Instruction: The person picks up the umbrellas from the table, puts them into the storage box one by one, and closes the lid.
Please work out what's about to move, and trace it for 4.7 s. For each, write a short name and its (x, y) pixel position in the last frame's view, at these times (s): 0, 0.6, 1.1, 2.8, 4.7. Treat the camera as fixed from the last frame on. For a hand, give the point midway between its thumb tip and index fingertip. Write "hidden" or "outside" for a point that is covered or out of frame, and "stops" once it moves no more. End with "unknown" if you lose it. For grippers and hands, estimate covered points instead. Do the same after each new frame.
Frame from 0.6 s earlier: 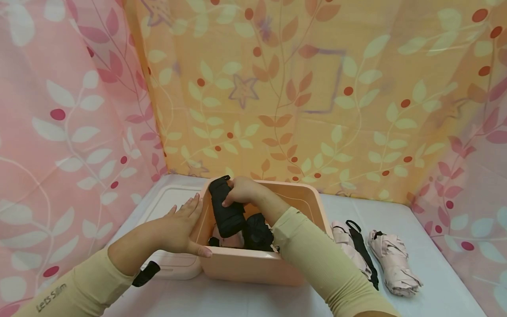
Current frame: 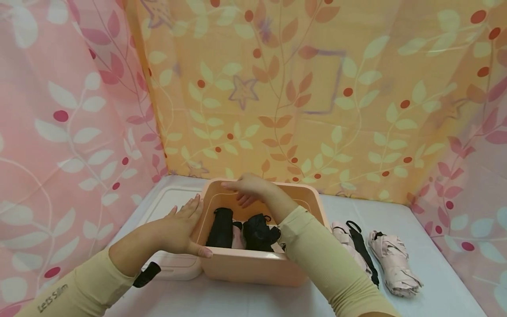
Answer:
right hand: (225, 189) (232, 182) (269, 170) (322, 246) (325, 253)

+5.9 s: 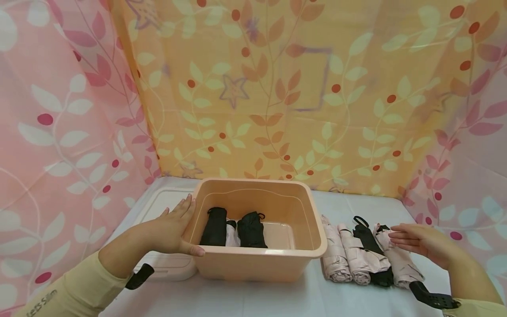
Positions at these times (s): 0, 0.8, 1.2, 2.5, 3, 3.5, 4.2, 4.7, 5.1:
loosely folded pale pink umbrella: (400, 259) (400, 259) (400, 257) hidden hidden (327, 184) (271, 194) (249, 196) (240, 197)
right hand: (397, 229) (411, 255) (405, 262) unknown

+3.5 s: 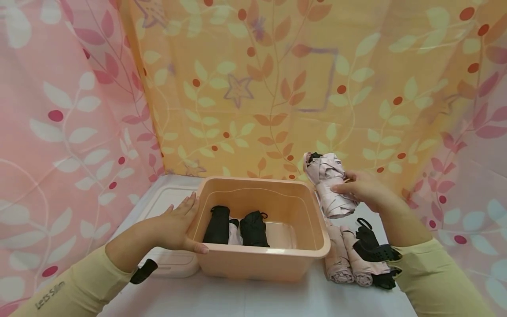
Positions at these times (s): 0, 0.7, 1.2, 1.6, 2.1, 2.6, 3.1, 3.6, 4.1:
loosely folded pale pink umbrella: (331, 185) (276, 194) (255, 196) (247, 196) (264, 227) stops
right hand: (332, 184) (277, 196) (256, 197) (251, 198) (251, 184) (255, 185) (271, 181) (313, 175) (357, 191)

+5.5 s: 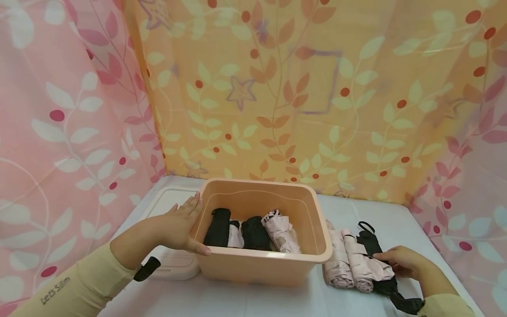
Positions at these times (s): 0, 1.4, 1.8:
black folded umbrella with wrist loop: (376, 257) (385, 205) hidden
right hand: (378, 262) (384, 198) unknown

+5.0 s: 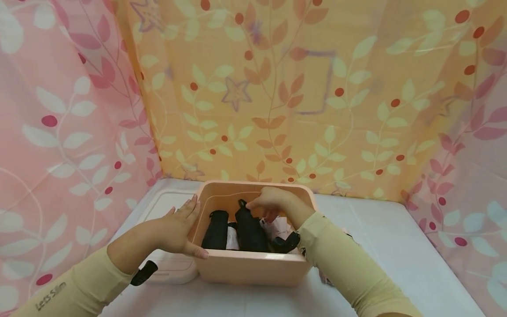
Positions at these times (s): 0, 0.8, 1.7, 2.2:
black folded umbrella with wrist loop: (249, 230) (237, 234) stops
right hand: (250, 210) (248, 197) (278, 172) (342, 186)

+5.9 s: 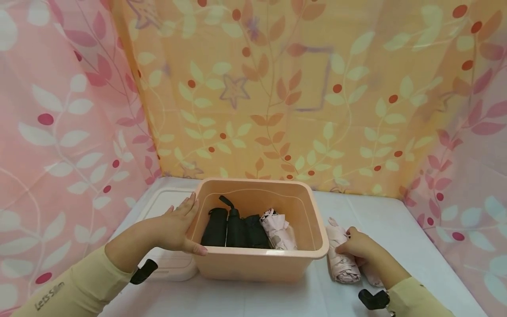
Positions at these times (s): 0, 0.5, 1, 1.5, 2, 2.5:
pink folded umbrella with black strap: (372, 274) (372, 274) (375, 261) (374, 261) (376, 241) hidden
right hand: (342, 245) (362, 245) (378, 256) (371, 255) (375, 237) unknown

